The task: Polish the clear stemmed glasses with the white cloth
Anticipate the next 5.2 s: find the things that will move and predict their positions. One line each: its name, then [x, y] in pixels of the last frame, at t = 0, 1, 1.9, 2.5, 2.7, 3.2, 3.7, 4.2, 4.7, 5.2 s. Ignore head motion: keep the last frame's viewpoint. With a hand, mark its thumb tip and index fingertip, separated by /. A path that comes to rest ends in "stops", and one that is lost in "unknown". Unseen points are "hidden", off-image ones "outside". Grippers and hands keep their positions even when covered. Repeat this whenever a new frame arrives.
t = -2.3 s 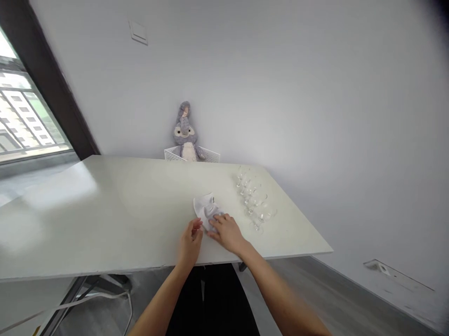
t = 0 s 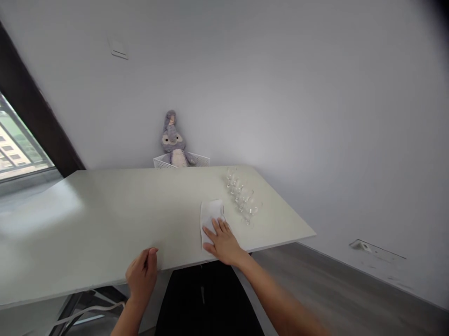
white cloth: [213, 218] [231, 243] [210, 244] stops
clear stemmed glass: [251, 210] [251, 210] [255, 214] [222, 208] [221, 207] [182, 198] [146, 198] [140, 194] stops
clear stemmed glass: [244, 200] [244, 200] [244, 200] [244, 200] [244, 199] [207, 191] [154, 187] [144, 187] stops
clear stemmed glass: [239, 191] [239, 191] [239, 191] [239, 191] [239, 191] [239, 191] [239, 191] [239, 191] [235, 190] [213, 193]
left hand: [153, 252]/[155, 253] [156, 247]/[156, 250] [215, 240]/[216, 241] [219, 222]/[216, 213] [224, 219]/[221, 212] [185, 207]/[185, 207] [150, 207]/[149, 206] [146, 202]/[145, 201] [152, 208]/[149, 201] [208, 205]/[203, 195]
right hand: [206, 245]/[205, 227] [239, 222]/[234, 226] [259, 224]/[260, 215] [248, 212]/[250, 204] [241, 209]/[242, 202] [201, 204]/[202, 197] [155, 199]/[157, 190] [223, 212]/[218, 212] [233, 201]/[235, 196] [234, 190]/[239, 184]

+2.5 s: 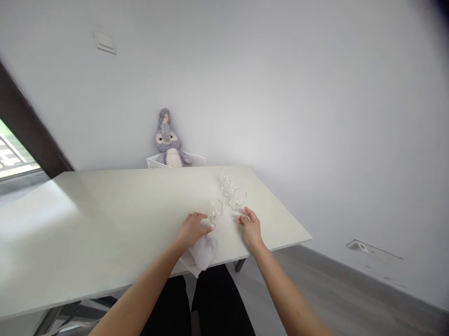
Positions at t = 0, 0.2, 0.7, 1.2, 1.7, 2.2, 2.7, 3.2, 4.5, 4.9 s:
clear stemmed glass: [214, 212] [214, 210] [172, 201] [134, 201] [128, 198] stops
clear stemmed glass: [238, 203] [237, 202] [199, 193] [143, 190] [132, 190] stops
clear stemmed glass: [232, 194] [232, 194] [232, 194] [232, 194] [232, 194] [228, 191] [206, 195] [174, 200] [122, 212] [122, 212]
clear stemmed glass: [227, 187] [227, 187] [227, 187] [227, 187] [227, 187] [227, 187] [226, 185] [213, 191] [119, 230] [119, 230]
left hand: [210, 227]/[208, 217] [216, 223]/[214, 215] [176, 211]/[176, 211] [138, 211]/[138, 209] [134, 205]/[134, 204] [139, 213]/[137, 205] [200, 208]/[195, 198] [178, 209]/[177, 204] unknown
right hand: [241, 216]/[243, 207] [234, 212]/[235, 205] [192, 207]/[194, 199] [143, 203]/[146, 193] [214, 217]/[210, 216] [227, 203]/[229, 198] [228, 192]/[233, 185] [210, 197]/[212, 192] [190, 206]/[188, 198] [220, 185]/[224, 180]

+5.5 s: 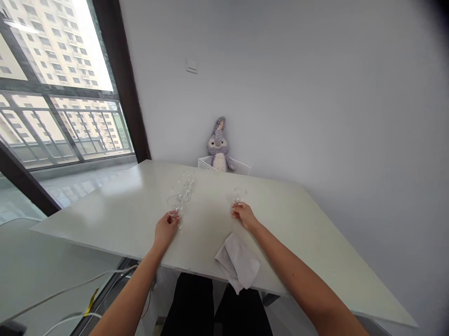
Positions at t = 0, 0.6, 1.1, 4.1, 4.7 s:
white cloth: [238, 262] [238, 262] [232, 264] [260, 263] [242, 267]
clear stemmed glass: [239, 198] [193, 217] [171, 220] stops
left hand: [178, 218]/[177, 215] [162, 230]/[163, 220] [153, 231]/[149, 226] [175, 255]/[164, 244] [228, 253]/[229, 258]
right hand: [234, 209]/[235, 204] [191, 233]/[189, 225] [231, 247]/[221, 240] [269, 276]/[271, 252] [279, 273]/[281, 257]

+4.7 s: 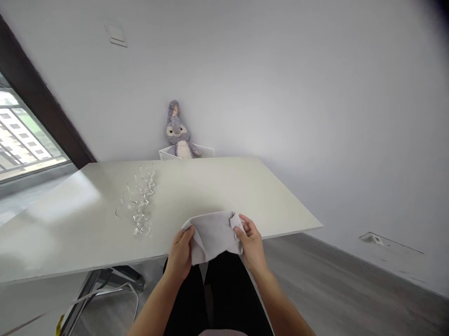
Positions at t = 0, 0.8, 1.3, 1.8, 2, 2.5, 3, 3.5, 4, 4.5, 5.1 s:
white cloth: [213, 235] [201, 229] [210, 228] [212, 227] [213, 230] [209, 229] [207, 235] [202, 236] [215, 218] [227, 226] [203, 235]
clear stemmed glass: [133, 218] [133, 218] [133, 218] [133, 218] [133, 218] [133, 218] [133, 218] [133, 218] [133, 218] [137, 214] [195, 213]
left hand: [194, 226]/[197, 231] [177, 215]/[180, 215] [206, 242]/[207, 235] [195, 229]/[198, 228] [194, 225]/[197, 225] [184, 223]/[191, 219] [184, 245]/[189, 244] [187, 230]/[188, 222] [132, 239]/[134, 235] [128, 221]/[137, 220] [194, 213]/[193, 205]
right hand: [238, 227]/[240, 215] [228, 222]/[222, 221] [233, 208]/[232, 207] [234, 208]/[233, 208] [235, 216]/[233, 216] [232, 218]/[232, 216] [235, 235]/[230, 237] [216, 238]/[208, 228] [219, 223]/[214, 220] [214, 225]/[212, 225] [211, 219]/[204, 209]

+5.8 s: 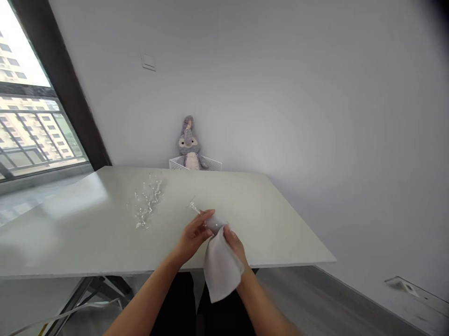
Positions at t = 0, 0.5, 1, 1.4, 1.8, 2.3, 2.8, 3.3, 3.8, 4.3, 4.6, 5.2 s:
white cloth: [221, 261] [230, 263] [233, 259] [228, 248] [248, 224] [225, 217] [225, 224] [221, 216] [205, 218] [208, 224] [205, 218] [202, 221]
clear stemmed glass: [209, 220] [216, 225] [226, 228] [224, 233] [212, 222] [223, 227] [226, 213] [210, 206] [193, 197] [205, 193] [239, 189] [240, 181]
left hand: [212, 230]/[214, 214] [218, 231]/[221, 217] [208, 227]/[208, 217] [212, 229]/[213, 225] [209, 226]/[208, 236] [216, 234]/[217, 224] [217, 227]/[217, 211] [216, 213]/[208, 200] [197, 193]/[189, 190] [211, 195]/[199, 183] [195, 212]/[192, 205] [187, 217]/[186, 210]
right hand: [222, 227]/[209, 238] [225, 236]/[216, 245] [235, 230]/[229, 234] [231, 248]/[229, 257] [253, 229]/[239, 219] [225, 214]/[220, 215] [227, 222]/[221, 222] [216, 219]/[218, 221] [209, 229]/[198, 217] [209, 202]/[210, 202] [236, 196]/[235, 199] [238, 191]/[235, 190]

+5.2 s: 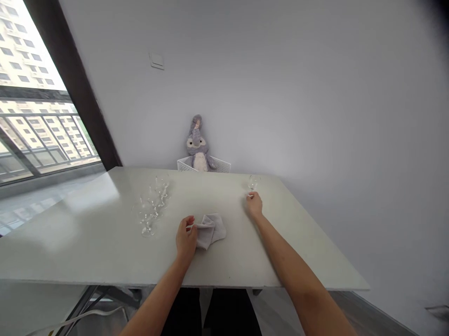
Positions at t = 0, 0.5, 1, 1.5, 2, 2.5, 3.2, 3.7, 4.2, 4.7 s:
white cloth: [209, 231] [206, 244] [223, 238] [236, 204] [211, 244] [215, 250] [223, 249] [225, 243] [230, 259] [253, 230]
clear stemmed glass: [145, 220] [145, 220] [145, 218] [193, 217] [200, 228] [209, 233] [213, 238] [215, 238] [224, 247] [210, 238]
left hand: [194, 226]/[193, 217] [184, 230]/[182, 222] [130, 222]/[142, 220] [186, 216]/[188, 215] [202, 224]/[205, 219] [214, 237]/[217, 224] [215, 236]/[220, 228] [215, 237]/[217, 225] [214, 250]/[213, 237] [208, 245]/[207, 242]
right hand: [249, 197]/[246, 196] [209, 234]/[211, 234] [228, 222]/[226, 223] [231, 225]/[225, 219] [207, 241]/[203, 226] [218, 245]/[212, 246] [217, 259]/[213, 250] [218, 254]/[215, 243] [231, 263]/[226, 262] [255, 249]/[243, 233]

